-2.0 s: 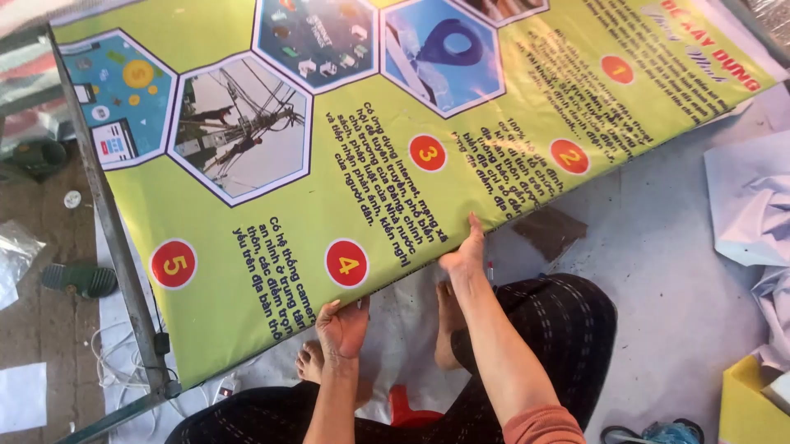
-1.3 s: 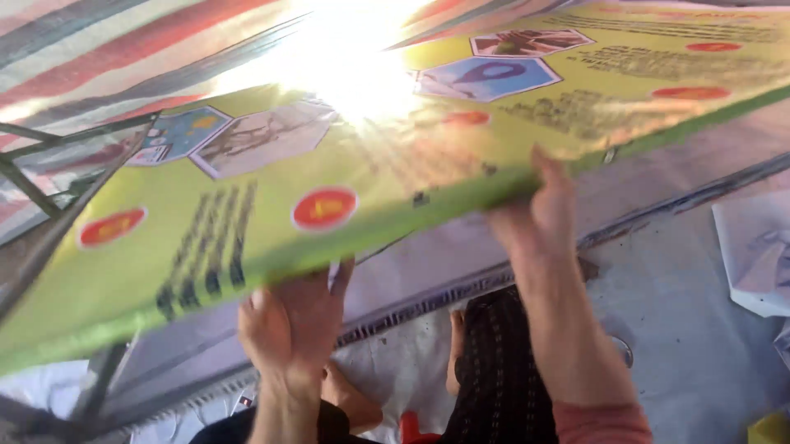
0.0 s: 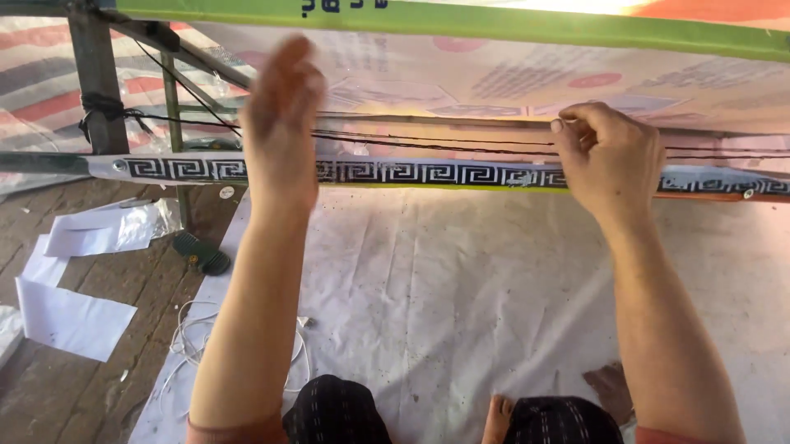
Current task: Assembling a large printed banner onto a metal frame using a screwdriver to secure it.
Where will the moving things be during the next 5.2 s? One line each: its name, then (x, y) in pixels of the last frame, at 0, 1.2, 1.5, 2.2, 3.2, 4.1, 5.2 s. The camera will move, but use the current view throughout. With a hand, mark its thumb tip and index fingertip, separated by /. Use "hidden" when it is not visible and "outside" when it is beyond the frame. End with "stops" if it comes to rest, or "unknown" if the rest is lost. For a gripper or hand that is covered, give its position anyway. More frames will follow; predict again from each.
green printed banner panel: (469, 62) (559, 50) (506, 42) (487, 34) (480, 29) (510, 53) (650, 131)
yellow banner panel with patterned edge: (481, 176) (481, 176) (481, 176) (481, 176) (481, 176) (481, 176) (617, 241)
left hand: (319, 87)/(306, 43) outside outside (390, 5)/outside outside (347, 24)/outside (360, 77)/(389, 70)
right hand: (559, 121)/(561, 123) (556, 89)/(556, 86) (536, 25)/outside (514, 14)/outside (518, 12)/outside (503, 25)/outside (621, 273)/(661, 244)

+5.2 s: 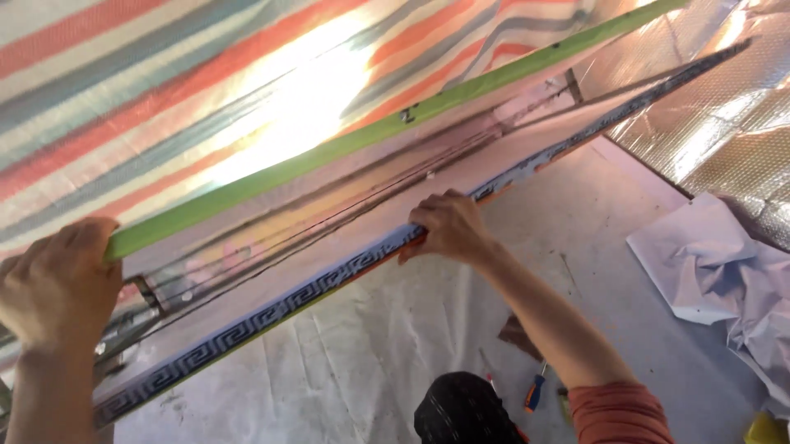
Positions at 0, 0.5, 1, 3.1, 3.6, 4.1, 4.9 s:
green printed banner panel: (358, 160) (360, 140) (358, 132) (350, 135) (347, 137) (350, 136) (356, 134)
yellow banner panel with patterned edge: (395, 241) (387, 212) (415, 195) stops
left hand: (91, 247)/(115, 229) (259, 162)/(224, 141) (267, 161)/(234, 136) (266, 155)/(234, 135) stops
right hand: (399, 264)/(416, 226) (380, 233)/(386, 200) (480, 71)/(454, 71) unknown

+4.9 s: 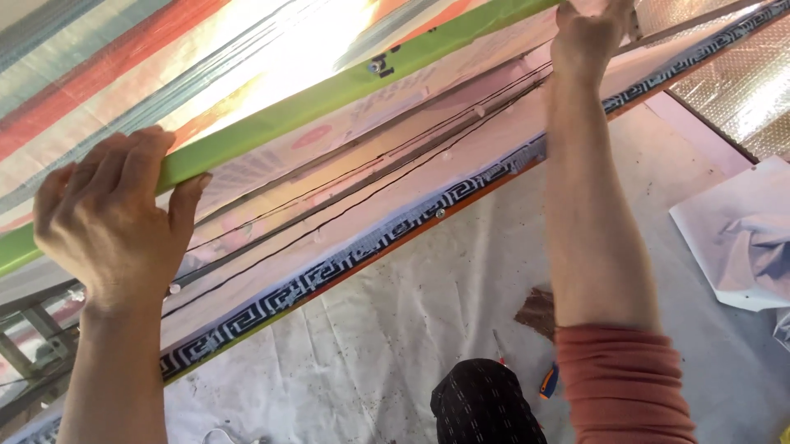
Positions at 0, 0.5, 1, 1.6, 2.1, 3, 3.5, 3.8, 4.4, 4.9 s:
green printed banner panel: (339, 123) (344, 127) (341, 123) (340, 113) (336, 111) (340, 120) (338, 113) (340, 112) (344, 106) (340, 105)
left hand: (207, 173)/(170, 140) (213, 184)/(174, 145) (210, 181)/(169, 146) (216, 162)/(177, 140) (207, 177)/(171, 143) (210, 174)/(171, 148) (208, 171)/(174, 147) (210, 167)/(172, 141) (217, 157)/(177, 138) (216, 158)/(178, 143)

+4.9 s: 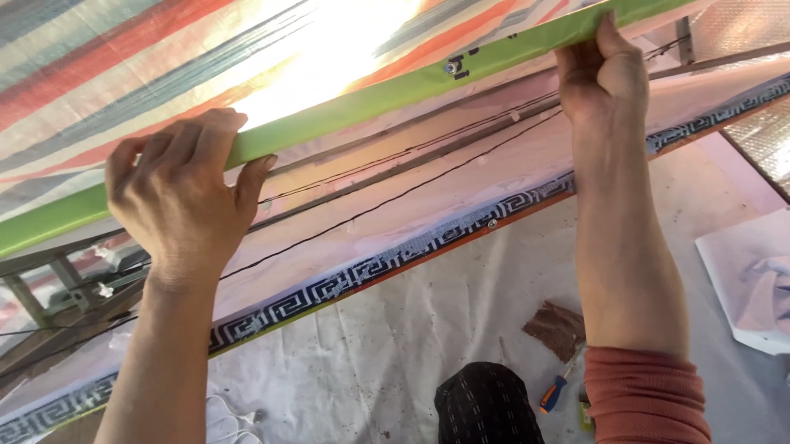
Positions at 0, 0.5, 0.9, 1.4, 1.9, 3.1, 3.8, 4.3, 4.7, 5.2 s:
green printed banner panel: (401, 99) (401, 99) (405, 99) (409, 101) (404, 103) (411, 101) (406, 112) (318, 186) stops
yellow banner panel with patterned edge: (467, 226) (467, 226) (467, 226) (467, 226) (467, 226) (467, 226) (474, 225) (460, 189) (424, 166) (408, 160)
left hand: (277, 141)/(240, 120) (274, 138)/(237, 121) (275, 146)/(236, 125) (280, 143)/(242, 126) (282, 147)/(240, 126) (293, 155)/(240, 153) (290, 141)/(235, 135) (303, 251)/(280, 224) (297, 216)/(260, 206) (307, 201)/(241, 203)
right hand: (607, 17)/(603, 13) (609, 6)/outside (612, 43)/(612, 39) (549, 55)/(548, 33) (477, 98)/(481, 38) (512, 77)/(528, 41) (518, 193)/(518, 192) (494, 140)/(507, 155) (470, 92)/(490, 115) (433, 148)/(455, 88)

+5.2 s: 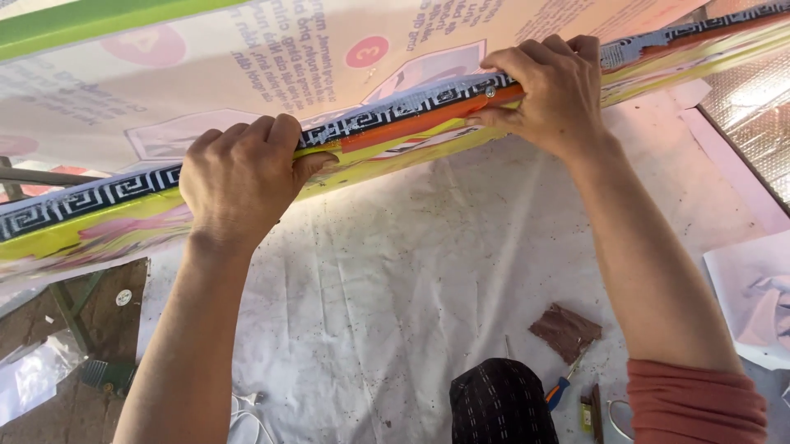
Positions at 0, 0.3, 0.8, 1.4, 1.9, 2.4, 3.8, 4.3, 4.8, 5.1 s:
yellow banner panel with patterned edge: (444, 123) (434, 123) (445, 143) (467, 251) (438, 230) (443, 181) (463, 160) (445, 159) (430, 158) (468, 154)
blue and orange screwdriver: (560, 387) (560, 387) (560, 387) (560, 387) (560, 387) (560, 387) (560, 387) (560, 387) (560, 377) (576, 381)
left hand: (339, 160)/(273, 157) (332, 153)/(269, 150) (263, 227)/(232, 191) (141, 372)/(71, 370) (139, 317)/(49, 334) (109, 286)/(48, 253) (482, 128)/(446, 103) unknown
right hand: (463, 123)/(490, 64) (455, 110)/(506, 73) (487, 145)/(496, 102) (510, 225)/(528, 186) (505, 187)/(522, 149) (484, 161)/(499, 117) (608, 284)/(618, 272) (564, 439)/(567, 438) (534, 389)/(555, 387) (562, 396)/(579, 392)

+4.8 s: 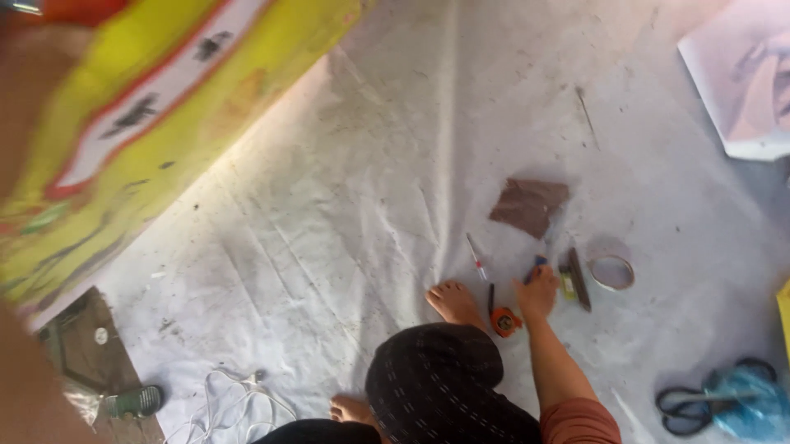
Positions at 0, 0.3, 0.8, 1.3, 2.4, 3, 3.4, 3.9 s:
yellow banner panel with patterned edge: (154, 111) (125, 97) (136, 109) (148, 114) (89, 119) (79, 119) (64, 119) (80, 108)
blue and orange screwdriver: (539, 261) (554, 262) (571, 194) (538, 269) outside stops
clear and red screwdriver: (478, 260) (478, 260) (478, 260) (478, 260) (253, 103) (178, 69) (178, 80) (194, 140)
left hand: (144, 66)/(74, 35) (126, 70)/(29, 34) (157, 107)/(62, 100) (99, 88)/(56, 24) (76, 119)/(81, 100) (62, 117)/(74, 102) (34, 126)/(71, 112) (67, 117)/(80, 104)
right hand: (517, 281)/(539, 271) (544, 282)/(561, 271) (630, 220)/(625, 215) (537, 283)/(551, 287) (65, 213)/(97, 130) outside outside (8, 257)/(30, 209)

